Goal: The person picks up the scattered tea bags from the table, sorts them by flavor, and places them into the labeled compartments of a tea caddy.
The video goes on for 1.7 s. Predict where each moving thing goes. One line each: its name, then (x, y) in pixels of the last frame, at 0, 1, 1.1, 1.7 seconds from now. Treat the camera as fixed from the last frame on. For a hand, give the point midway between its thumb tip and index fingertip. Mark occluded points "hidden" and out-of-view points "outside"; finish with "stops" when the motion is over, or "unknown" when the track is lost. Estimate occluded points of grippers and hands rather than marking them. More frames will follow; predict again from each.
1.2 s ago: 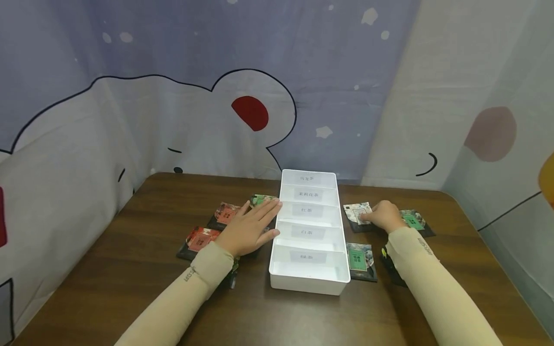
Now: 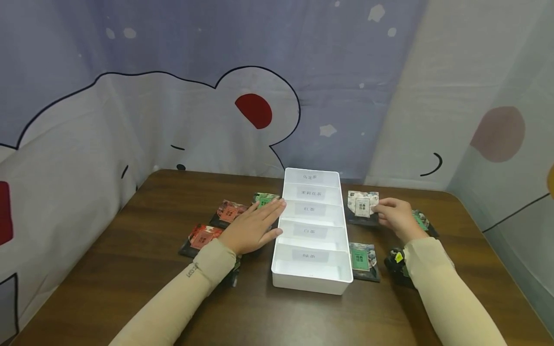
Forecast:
white and black tea bag: (363, 208) (363, 196) (360, 197) (334, 212)
right hand: (368, 205) (375, 195) (372, 196) (348, 210)

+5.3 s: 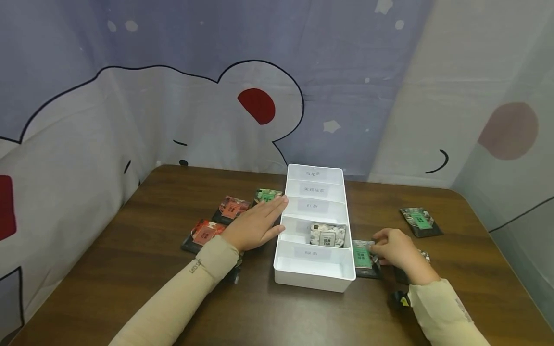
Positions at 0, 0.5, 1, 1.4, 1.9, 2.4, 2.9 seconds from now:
green and black tea bag: (366, 259) (364, 259) (366, 258) (367, 247) (372, 228) (377, 214) (367, 211)
right hand: (367, 243) (366, 246) (366, 244) (372, 234) (382, 219) (390, 208) (383, 207)

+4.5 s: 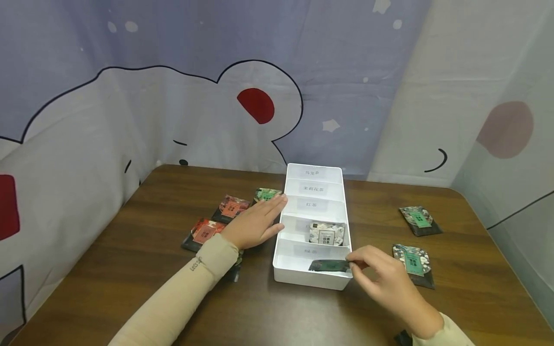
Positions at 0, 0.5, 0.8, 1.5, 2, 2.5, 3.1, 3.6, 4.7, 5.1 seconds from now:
green and black tea bag: (420, 220) (420, 220) (420, 220) (420, 220) (420, 220) (414, 216) (416, 215) (415, 220) (402, 214) (391, 211)
right hand: (344, 259) (345, 267) (352, 251) (385, 216) (405, 213) (415, 218) (420, 214) (420, 216) (409, 206) (402, 207)

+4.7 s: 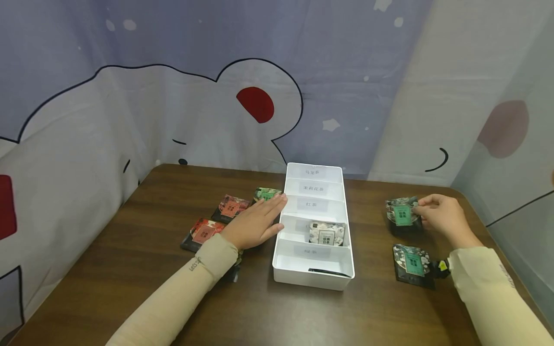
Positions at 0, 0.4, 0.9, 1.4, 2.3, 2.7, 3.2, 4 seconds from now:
green and black tea bag: (403, 214) (392, 211) (383, 208) (369, 215) (335, 247) (333, 262) (329, 270) (329, 269)
right hand: (409, 206) (403, 206) (396, 206) (386, 212) (351, 243) (348, 259) (343, 270) (366, 248)

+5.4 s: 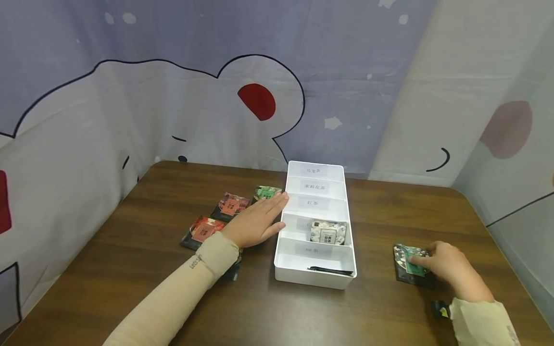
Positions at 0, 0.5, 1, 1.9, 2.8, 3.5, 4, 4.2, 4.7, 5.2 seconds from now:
teal floral tea bag: (414, 263) (411, 264) (409, 259) (395, 242) (380, 207) (369, 180) (347, 177) (346, 175) (337, 179) (331, 190)
right hand: (413, 252) (411, 252) (413, 241) (399, 226) (392, 206) (383, 183) (362, 178) (360, 177) (350, 179) (343, 190)

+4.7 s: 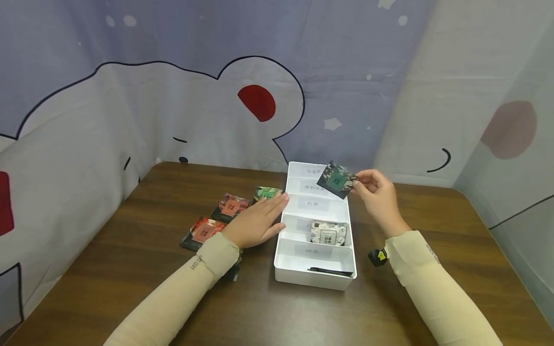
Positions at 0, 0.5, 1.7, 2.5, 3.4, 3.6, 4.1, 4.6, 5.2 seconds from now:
teal floral tea bag: (337, 180) (331, 190) (328, 195) stops
right hand: (350, 179) (343, 191) (341, 199) (343, 211) unknown

